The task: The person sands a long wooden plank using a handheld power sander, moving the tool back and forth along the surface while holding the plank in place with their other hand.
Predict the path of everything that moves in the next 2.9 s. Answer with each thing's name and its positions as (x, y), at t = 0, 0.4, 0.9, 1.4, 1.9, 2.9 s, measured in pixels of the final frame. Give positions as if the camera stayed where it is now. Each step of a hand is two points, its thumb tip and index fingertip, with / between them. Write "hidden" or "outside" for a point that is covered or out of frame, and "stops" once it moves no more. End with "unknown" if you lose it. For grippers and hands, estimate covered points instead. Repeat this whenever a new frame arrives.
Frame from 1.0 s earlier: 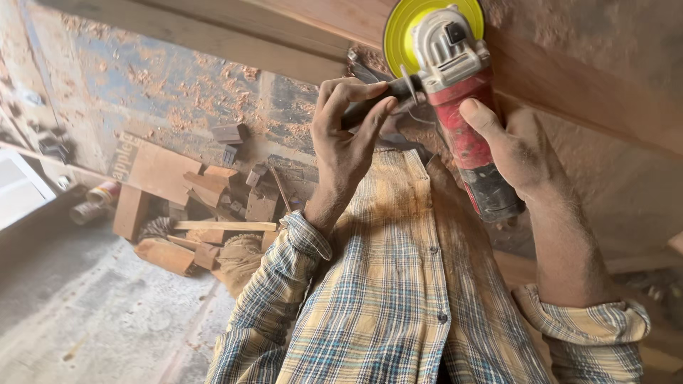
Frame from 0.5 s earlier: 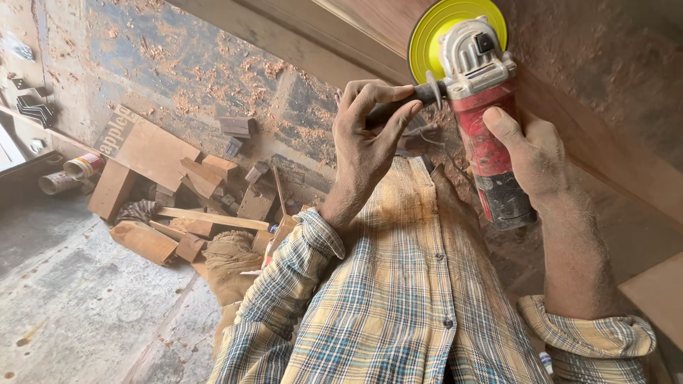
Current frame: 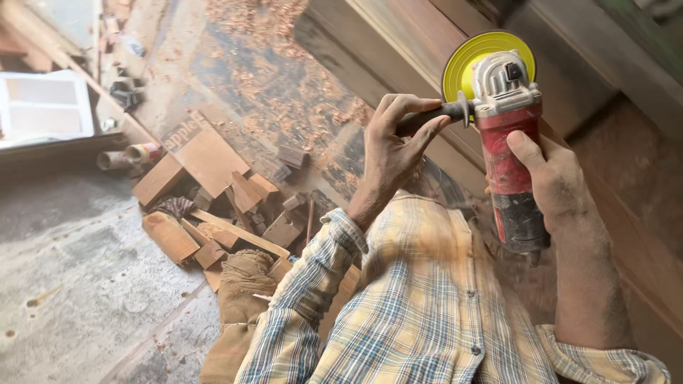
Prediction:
red angle grinder with yellow sanding disc: (508, 130) (486, 141) (521, 177) (561, 175) (585, 183) (638, 203)
left hand: (444, 122)/(433, 104) (429, 142)/(423, 127) (461, 173)/(455, 157) (505, 168)/(491, 148) (531, 173)/(517, 154) (594, 188)/(583, 164)
right hand: (512, 134)/(496, 131) (495, 147)/(480, 153) (532, 181)/(520, 181) (567, 190)/(546, 186) (591, 198)/(561, 194) (639, 220)/(603, 210)

